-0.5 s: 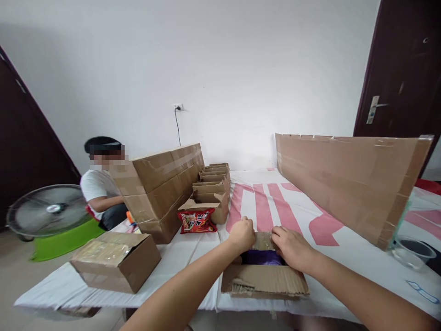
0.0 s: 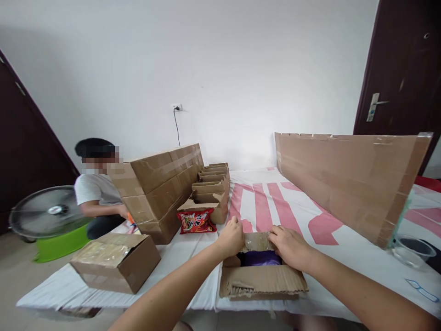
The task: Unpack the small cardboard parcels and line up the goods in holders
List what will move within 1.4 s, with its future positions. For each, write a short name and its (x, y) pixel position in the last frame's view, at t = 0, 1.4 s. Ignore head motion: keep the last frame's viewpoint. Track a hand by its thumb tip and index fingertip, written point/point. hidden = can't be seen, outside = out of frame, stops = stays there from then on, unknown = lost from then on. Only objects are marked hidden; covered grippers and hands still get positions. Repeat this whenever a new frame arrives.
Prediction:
left hand: (242, 235)/(245, 237) (241, 247)/(240, 244)
right hand: (281, 245)/(273, 246) (277, 228)/(274, 232)

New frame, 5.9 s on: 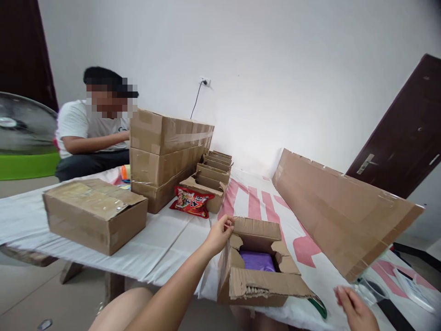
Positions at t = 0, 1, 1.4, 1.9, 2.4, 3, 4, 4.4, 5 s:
small cardboard box with torn flap: (258, 264) (248, 248) (217, 217) (214, 219) (214, 219) (214, 219) (185, 216) (181, 217) (194, 199)
purple tissue pack: (258, 262) (265, 221) (265, 249) (260, 269) (272, 229) (257, 244) (255, 244) stops
left hand: (233, 228)/(235, 226) (229, 261)/(229, 210) (199, 218)/(196, 194) (251, 261)/(250, 260) (261, 242)/(261, 230) (230, 261)/(236, 249) (177, 222)/(189, 211) (173, 240)/(163, 226) (195, 213)/(190, 208)
right hand: (336, 285)/(335, 293) (281, 219)/(278, 227) (278, 244)/(272, 246) (270, 268)/(273, 254) (280, 236)/(282, 227) (270, 245)/(267, 244) (266, 246)/(265, 247) stops

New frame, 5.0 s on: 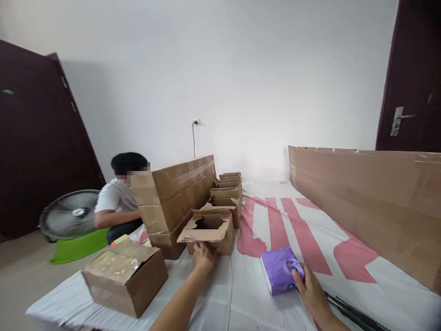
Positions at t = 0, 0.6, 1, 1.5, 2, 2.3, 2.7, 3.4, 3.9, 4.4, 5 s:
purple tissue pack: (281, 269) (280, 270) (265, 281) (210, 256) stops
small cardboard box with shiny tape: (125, 277) (125, 277) (125, 277) (125, 277) (129, 287) (144, 300) (200, 304) (229, 307) (287, 320) (279, 319) (285, 322)
green utility knife: (356, 315) (356, 315) (356, 315) (356, 315) (356, 315) (356, 315) (356, 315) (356, 315) (350, 307) (280, 279) (357, 295)
left hand: (213, 246)/(207, 242) (220, 252)/(215, 248) (271, 318)/(269, 263) (199, 269)/(202, 250) (116, 289)/(122, 288) (133, 308)/(140, 302) (216, 324)/(220, 302) (186, 306)/(188, 291) (236, 308)/(240, 285) (236, 318)/(243, 289) (238, 315)/(242, 290)
right hand: (293, 270)/(293, 266) (293, 268)/(292, 266) (285, 285)/(283, 289) (286, 286)/(285, 290) (288, 289)/(285, 291) (289, 290)/(285, 292) (289, 290)/(286, 292) (288, 292)/(285, 290) (351, 303)/(351, 298) (267, 276)/(253, 267) (328, 302)/(301, 306)

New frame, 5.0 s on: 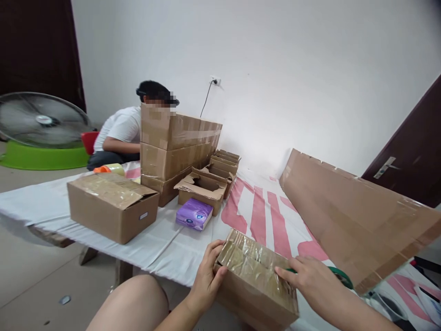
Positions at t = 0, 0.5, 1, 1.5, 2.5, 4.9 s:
small cardboard box with shiny tape: (258, 279) (255, 283) (254, 283) (257, 285) (262, 286) (260, 227)
pink wet wipes pack with white lid: hidden (251, 272) (251, 272) (259, 276) (259, 283) (288, 281)
green utility knife: (327, 274) (320, 288) (314, 299) stops
left hand: (225, 265)/(229, 248) (225, 267)/(227, 270) (231, 275)/(227, 277) (241, 320)/(244, 290) (232, 291)/(227, 258) (275, 274)/(270, 252)
right hand: (297, 275)/(275, 272) (300, 282)/(290, 271) (303, 264)/(295, 254) (269, 293)/(260, 272) (278, 282)/(263, 274) (294, 297)/(302, 279)

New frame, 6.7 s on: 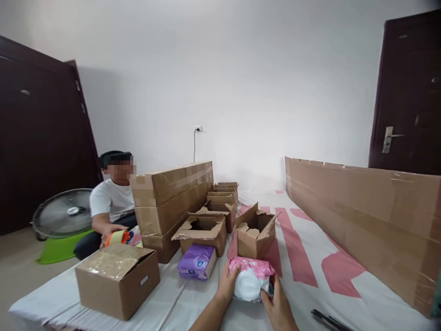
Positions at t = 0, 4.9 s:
pink wet wipes pack with white lid: (250, 279) (261, 310)

